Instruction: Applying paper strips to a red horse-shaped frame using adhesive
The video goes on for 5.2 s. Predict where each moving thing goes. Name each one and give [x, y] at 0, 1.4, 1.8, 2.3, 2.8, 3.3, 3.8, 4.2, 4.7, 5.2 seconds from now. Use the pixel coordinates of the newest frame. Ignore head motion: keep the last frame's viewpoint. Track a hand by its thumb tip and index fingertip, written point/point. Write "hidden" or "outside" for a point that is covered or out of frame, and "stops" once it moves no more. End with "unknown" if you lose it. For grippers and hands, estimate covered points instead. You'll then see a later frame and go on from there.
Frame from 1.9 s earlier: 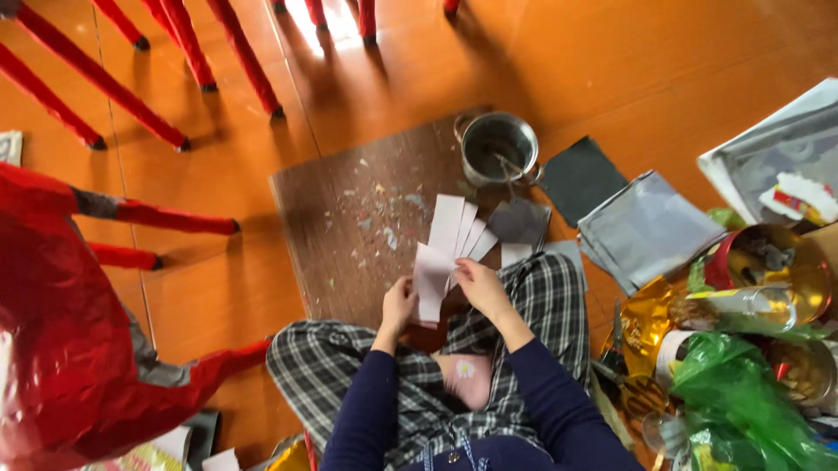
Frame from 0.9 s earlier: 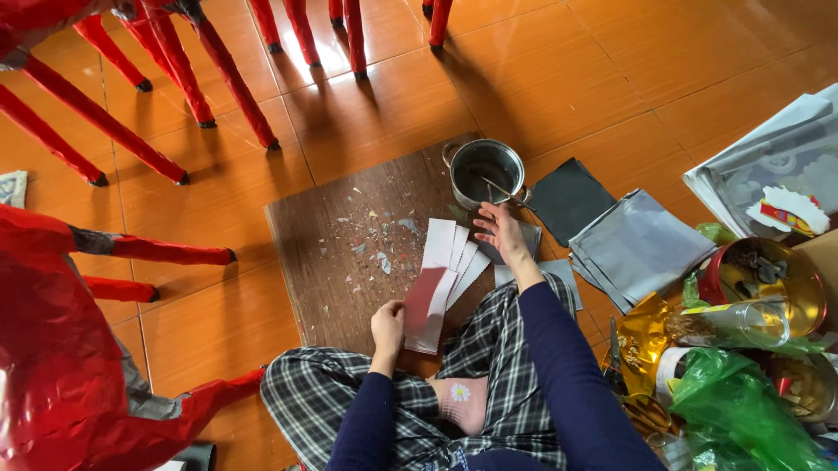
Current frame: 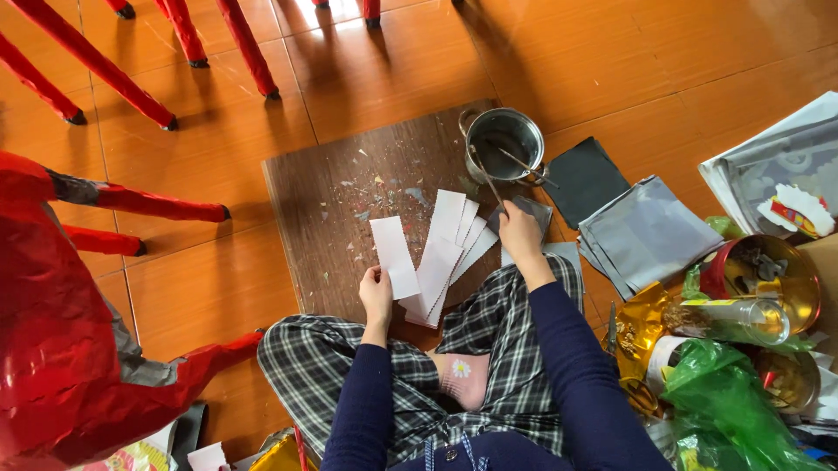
red paper strip with white back: [394, 256] [384, 258] [380, 258] [382, 255] [386, 256] [384, 258] [388, 257] [392, 254] [403, 258] [410, 286]
wooden glue stick: [490, 183] [404, 253] [370, 254] [422, 293] [447, 283] [374, 253] [399, 239] [484, 151] [503, 157] [503, 157]
left hand: [384, 272]/[384, 267] [394, 271]/[391, 270] [393, 272]/[391, 274] [391, 273]/[391, 274] [393, 273]/[395, 272] [395, 275]/[396, 274] [395, 273]/[396, 272] [399, 270]/[396, 265] [398, 268]/[399, 269] [270, 274]/[256, 261]
right hand: [501, 215]/[504, 204] [433, 271]/[418, 260] [405, 268]/[388, 265] [449, 314]/[441, 306] [469, 307]/[462, 297] [405, 271]/[385, 263] [419, 259]/[409, 255] [498, 192]/[495, 178] [419, 283]/[423, 284] [433, 264]/[437, 265]

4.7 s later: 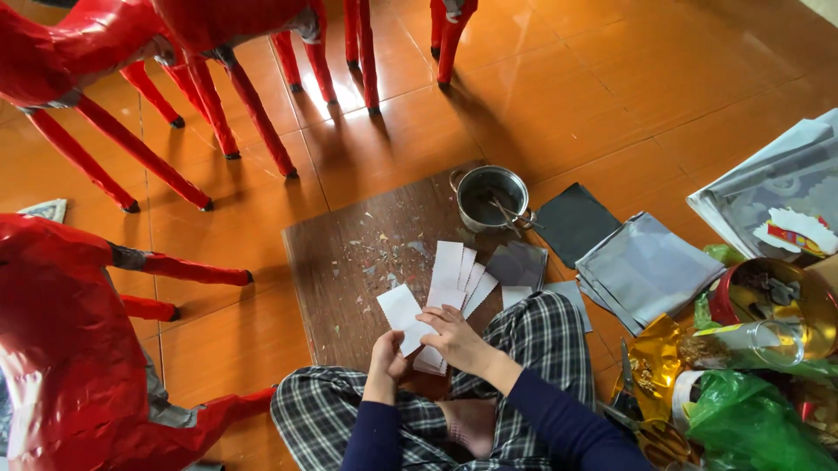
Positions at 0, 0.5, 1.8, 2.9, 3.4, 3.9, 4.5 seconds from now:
red paper horse with bamboo frame: [65, 347] [65, 347] [65, 347] [65, 347] [45, 401] [55, 388] [37, 398]
red paper strip with white back: [407, 318] [410, 342] [345, 371] [43, 399] outside [6, 319] outside
left hand: [406, 329]/[408, 330] [284, 341]/[272, 330] [278, 423]/[260, 392] outside outside outside outside
right hand: [420, 339]/[424, 340] [430, 319]/[434, 320] [351, 347]/[355, 348] [89, 341]/[84, 339] [25, 298]/[41, 295] [37, 293]/[17, 247] [31, 266]/[6, 217]

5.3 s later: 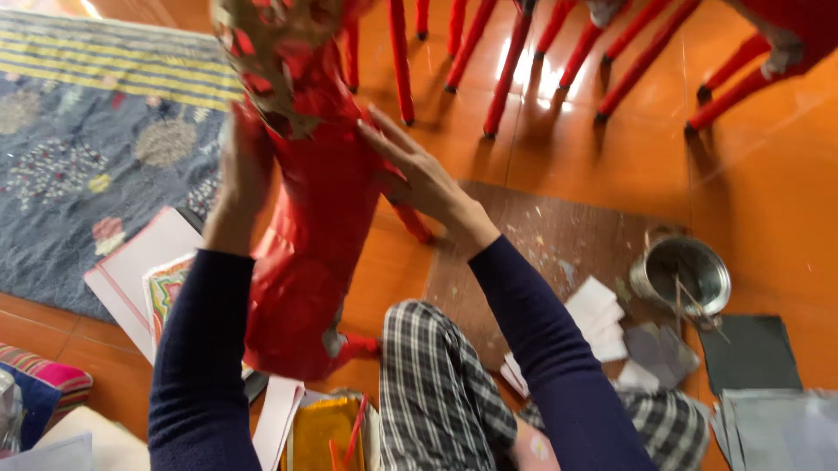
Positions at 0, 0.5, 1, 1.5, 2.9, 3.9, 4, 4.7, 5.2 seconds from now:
red paper strip with white back: hidden [555, 355] [556, 356] [560, 342] [538, 317] [529, 319] [526, 319] stops
wooden glue stick: [678, 304] [678, 304] [678, 304] [678, 304] [651, 297] [540, 309] [542, 302] [571, 383] [538, 306]
left hand: [231, 98]/[277, 72] [477, 300]/[484, 279] [525, 341]/[526, 335] [552, 359]/[555, 338] [536, 334]/[537, 326] [526, 347]/[527, 336] [523, 343]/[523, 336] [519, 328]/[511, 329] [516, 328]/[508, 329]
right hand: [370, 173]/[360, 126] [556, 370]/[551, 356] [577, 354]/[598, 327] [575, 345]/[576, 338] [661, 326]/[644, 320] [566, 345]/[554, 325] [564, 340]/[557, 321] [590, 416]/[583, 401] [559, 348]/[549, 324]

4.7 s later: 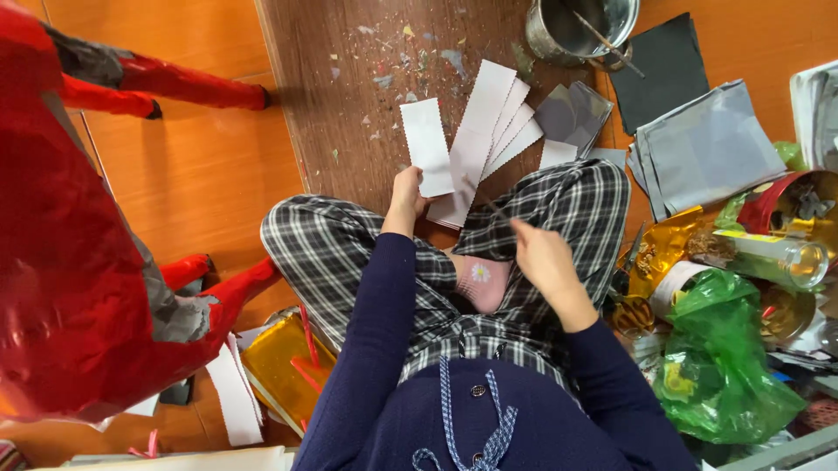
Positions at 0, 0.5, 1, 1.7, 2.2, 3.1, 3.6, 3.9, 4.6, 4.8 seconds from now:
red paper horse with bamboo frame: [65, 242] [65, 242] [65, 242] [65, 242] [65, 242] [65, 242] [65, 242] [65, 242] outside outside
red paper strip with white back: [427, 147] [423, 151] [420, 151] [423, 156] [423, 153] [426, 227] [256, 315] outside outside outside
wooden glue stick: [492, 208] [433, 136] [422, 140] [448, 149] [478, 190] [578, 69] stops
left hand: [424, 168]/[417, 170] [421, 169]/[414, 170] [419, 170]/[414, 171] [423, 174]/[419, 173] [419, 154]/[422, 149] [403, 221]/[412, 208] [248, 344]/[235, 328] outside unknown
right hand: [517, 241]/[508, 226] [467, 182]/[449, 159] [454, 182]/[438, 162] [479, 192]/[468, 173] [515, 235]/[501, 212] [462, 238]/[452, 244] [297, 281]/[294, 269] outside unknown

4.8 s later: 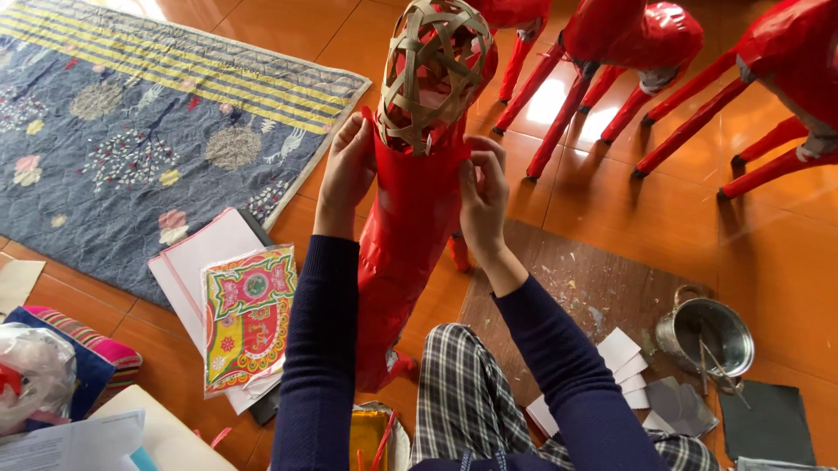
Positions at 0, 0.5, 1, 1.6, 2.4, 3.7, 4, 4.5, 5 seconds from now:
red paper horse with bamboo frame: [409, 229] [409, 225] [410, 228] [410, 225] [406, 229] [391, 222] [393, 253] stops
red paper strip with white back: [419, 165] [419, 164] [417, 169] [420, 167] [407, 164] [401, 161] hidden hidden hidden
red paper strip with white back: hidden hidden hidden hidden hidden hidden hidden [558, 406] [560, 376]
left hand: [366, 122]/[372, 125] [376, 114]/[388, 117] [383, 117]/[401, 112] [369, 108]/[388, 91] [434, 184]/[353, 112] [351, 122]/[391, 110] [415, 266]/[418, 247] [557, 414]/[536, 387] [540, 399]/[534, 385]
right hand: [465, 160]/[456, 167] [472, 149]/[460, 159] [455, 145]/[455, 136] [475, 134]/[453, 125] [443, 133]/[432, 106] [441, 175]/[444, 138] [504, 340]/[505, 326] [582, 408]/[582, 395] [702, 386]/[715, 370]

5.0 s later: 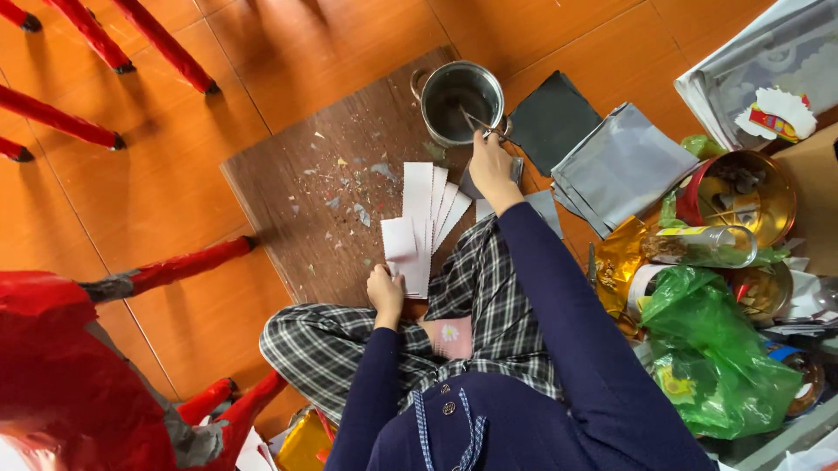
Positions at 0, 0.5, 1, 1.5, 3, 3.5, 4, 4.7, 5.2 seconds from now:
red paper horse with bamboo frame: [72, 386] [72, 386] [72, 386] [72, 386] [72, 386] [72, 386] [72, 386] [72, 386] outside
red paper strip with white back: [399, 243] [379, 247] [366, 246] [366, 249] [371, 243] [366, 241] [357, 243] [85, 411] outside
wooden glue stick: [471, 123] [441, 151] [410, 177] [341, 250] [379, 222] [385, 191] [471, 123] stops
left hand: [401, 275]/[387, 272] [375, 268]/[370, 259] [369, 259]/[367, 255] [377, 270]/[374, 260] [375, 263]/[376, 262] [372, 283]/[379, 264] [360, 276]/[359, 270] outside outside
right hand: [479, 157]/[478, 133] [455, 190]/[452, 180] [441, 210]/[430, 205] [374, 264]/[362, 256] [409, 248]/[392, 235] [405, 218]/[398, 205] [471, 158]/[466, 159] [137, 332]/[114, 333] outside

